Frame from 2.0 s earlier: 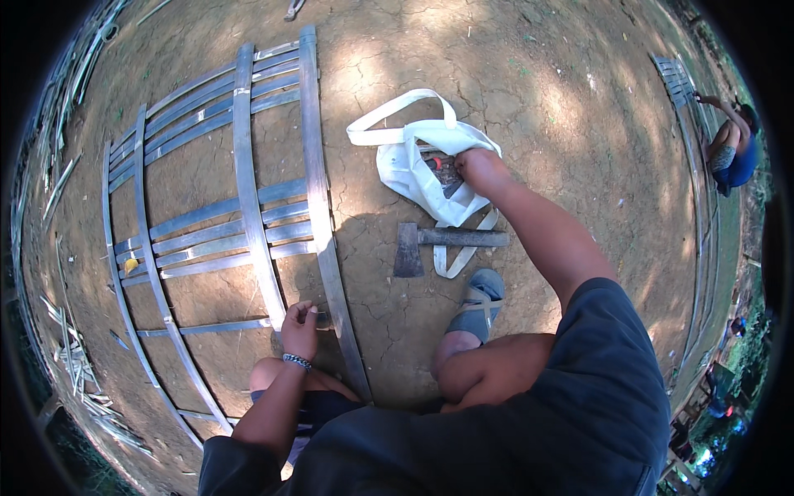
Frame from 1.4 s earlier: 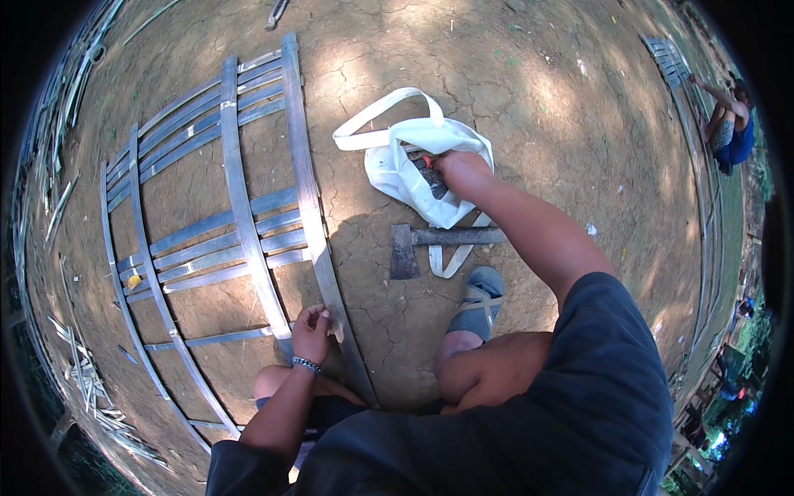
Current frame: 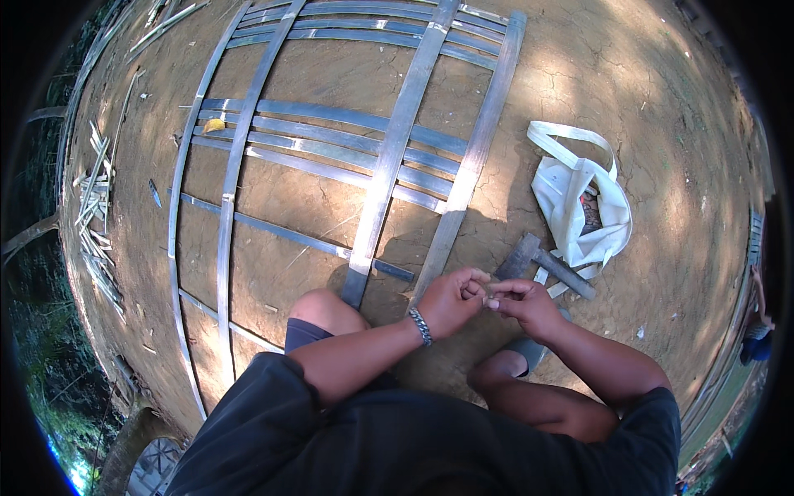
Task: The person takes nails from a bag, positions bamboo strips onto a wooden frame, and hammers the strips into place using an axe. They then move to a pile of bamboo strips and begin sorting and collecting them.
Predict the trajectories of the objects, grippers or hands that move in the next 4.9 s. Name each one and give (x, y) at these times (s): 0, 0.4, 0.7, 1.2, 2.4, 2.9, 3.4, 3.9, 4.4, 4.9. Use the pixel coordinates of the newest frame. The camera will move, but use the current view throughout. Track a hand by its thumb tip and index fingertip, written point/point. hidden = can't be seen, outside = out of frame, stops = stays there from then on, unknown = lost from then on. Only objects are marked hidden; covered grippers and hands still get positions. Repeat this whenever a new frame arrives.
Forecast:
wooden-handled axe: (545, 259) (545, 259) (545, 259) (549, 264) (408, 201) (412, 195) (403, 193) (418, 190) (407, 193) (405, 187)
small metal nail: (486, 295) (377, 187) (384, 186) (386, 192) (390, 190) (391, 187) (389, 190) (387, 187) hidden hidden
left hand: (483, 294)/(483, 284) (382, 185)/(380, 185) (388, 188)/(384, 186) (388, 194)/(383, 193) (391, 195)/(386, 191) (391, 194)/(386, 190) (392, 195)/(385, 193) (385, 198)/(381, 185) (382, 197)/(364, 176) (382, 199)/(369, 177)
right hand: (492, 302)/(491, 293) (549, 296)/(551, 274) (556, 290)/(559, 271) (559, 290)/(571, 265) (428, 233)/(427, 201) (430, 229)/(424, 191) (427, 227)/(421, 192) (435, 227)/(434, 192) (426, 226)/(422, 190) (426, 221)/(424, 184)

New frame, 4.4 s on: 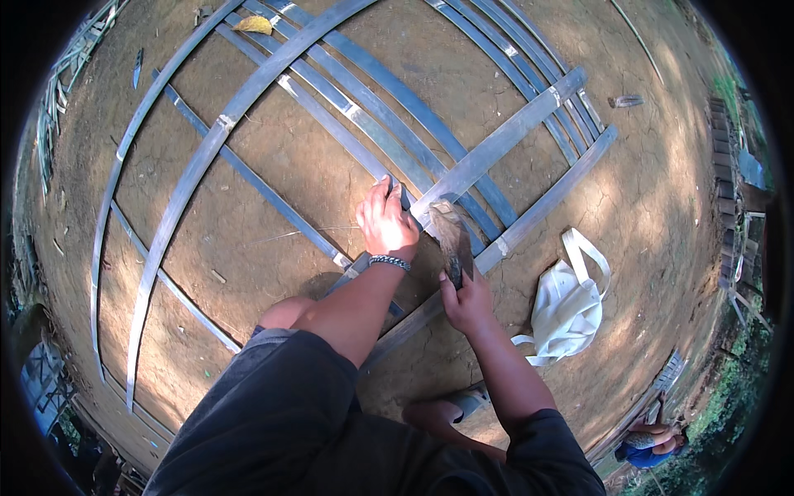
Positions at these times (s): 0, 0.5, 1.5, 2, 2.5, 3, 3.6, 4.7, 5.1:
wooden-handled axe: (452, 242) (452, 234) (435, 236) (459, 237) (476, 268) (445, 237) (488, 340) (487, 333) (487, 333)
left hand: (401, 216)/(397, 185) (400, 217)/(400, 188) (402, 219)/(401, 193) (404, 216)/(402, 190) (402, 217)/(402, 192) (395, 217)/(394, 195) (383, 193)/(365, 180) (395, 208)/(384, 177) (398, 220)/(384, 190)
right hand: (442, 274)/(455, 238) (444, 270)/(460, 234) (438, 277)/(451, 238) (451, 269)/(460, 235) (446, 277)/(456, 247) (449, 270)/(454, 242) (501, 357)/(498, 330) (469, 248)/(481, 212) (452, 236)/(458, 195)

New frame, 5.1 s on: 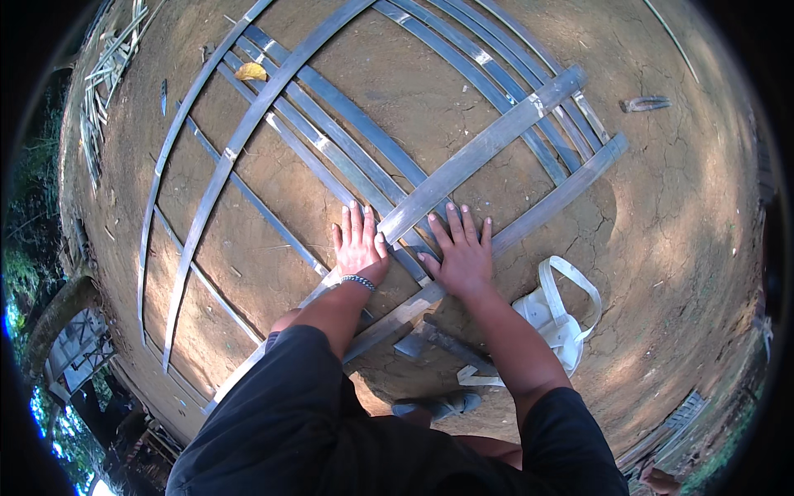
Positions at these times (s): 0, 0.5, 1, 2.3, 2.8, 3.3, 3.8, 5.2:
narrow bamboo strip: (264, 211) (264, 211) (264, 211) (298, 194) (301, 185) (313, 171) (323, 179) (307, 177)
left hand: (379, 236)/(367, 208) (390, 236)/(377, 208) (358, 238)/(342, 217) (342, 203)/(329, 201) (347, 202)/(338, 194) (355, 196)/(347, 185) (354, 204)/(337, 196) (372, 237)/(366, 210)
right hand: (424, 255)/(433, 216) (431, 254)/(440, 216) (439, 237)/(448, 200) (433, 300)/(439, 291) (432, 294)/(441, 291) (433, 293)/(442, 292) (432, 294)/(441, 294) (431, 297)/(445, 285)

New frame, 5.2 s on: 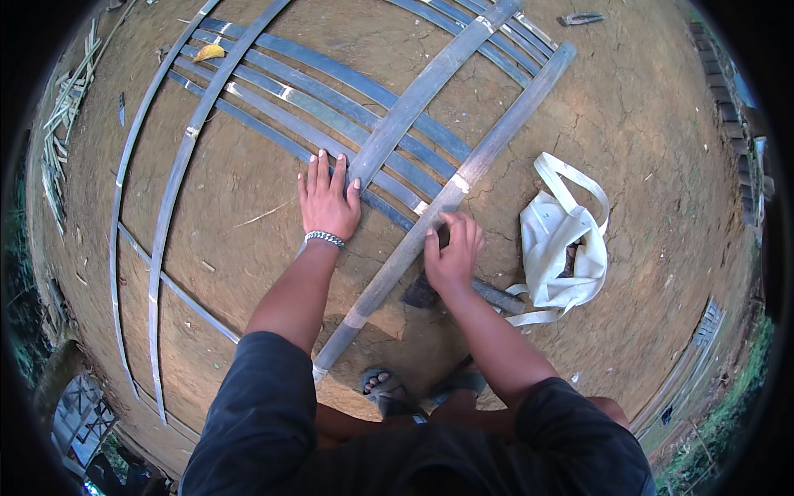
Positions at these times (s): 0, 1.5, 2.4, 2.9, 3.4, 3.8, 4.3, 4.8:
small metal nail: hidden hidden hidden hidden hidden hidden (567, 260) (421, 290)
left hand: (353, 182)/(342, 155) (356, 191)/(339, 164) (348, 183)/(333, 156) (346, 187)/(322, 155) (386, 233)/(376, 195) (396, 243)/(393, 205) (438, 282)/(441, 263) (415, 292)/(418, 285)
right hand: (432, 230)/(445, 212) (417, 176)/(422, 157) (566, 291)/(573, 278) (558, 267)/(557, 259) (554, 255)/(553, 249) (553, 249)/(551, 251) (564, 259)/(562, 260) (420, 291)/(422, 287)

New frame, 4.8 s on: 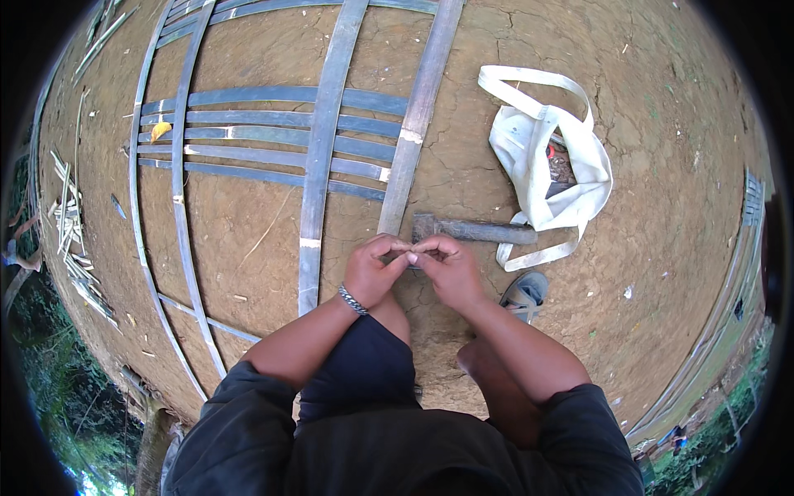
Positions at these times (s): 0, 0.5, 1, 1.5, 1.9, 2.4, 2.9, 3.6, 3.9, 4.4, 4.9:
wooden-handled axe: (463, 231) (463, 231) (463, 231) (459, 234) (462, 248) (431, 227) (434, 231) (440, 223) (459, 234) (441, 221) (453, 223)
small metal nail: (412, 253) (401, 211) (396, 203) (399, 202) (401, 201) (396, 201) (400, 201) hidden hidden hidden hidden
left hand: (408, 258)/(407, 250) (394, 212)/(394, 210) (394, 203)/(390, 202) (396, 203)/(393, 202) (399, 203)/(395, 203) (395, 207)/(393, 203) (398, 206)/(393, 204) (330, 184)/(302, 166) (331, 183)/(303, 165) unknown
right hand: (410, 255)/(412, 251) (448, 252)/(451, 229) (465, 250)/(472, 229) (483, 251)/(487, 226) (461, 285)/(471, 254) (449, 262)/(449, 232) (448, 259)/(447, 230) stops

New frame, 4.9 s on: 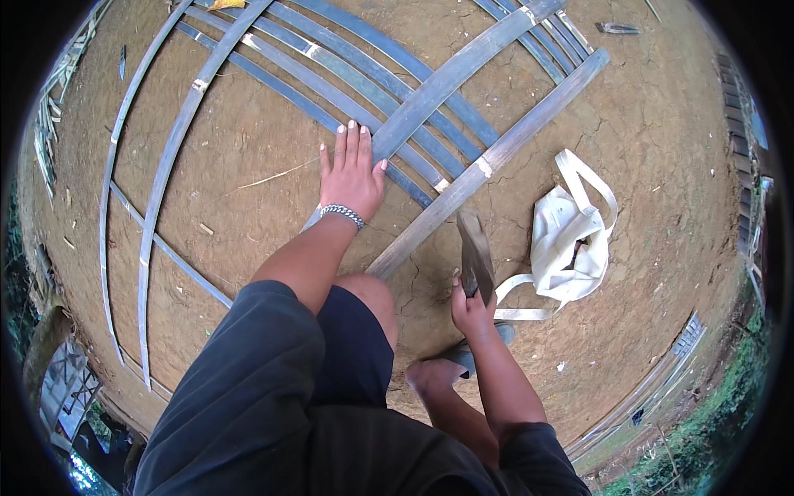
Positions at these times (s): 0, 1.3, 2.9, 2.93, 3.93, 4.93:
wooden-handled axe: (474, 257) (498, 288) stops
small metal nail: hidden hidden (522, 260) (502, 250) (364, 173) (381, 161)
left hand: (381, 163)/(362, 129) (357, 151)/(346, 121) (361, 174)/(356, 149) (363, 176)/(357, 151) (361, 175)/(362, 175) (376, 168)/(378, 164)
right hand: (456, 284)/(468, 262) (524, 292)/(536, 281) (522, 261)/(521, 253) (501, 253)/(500, 246) (445, 251)/(451, 231) (475, 289)/(481, 278)

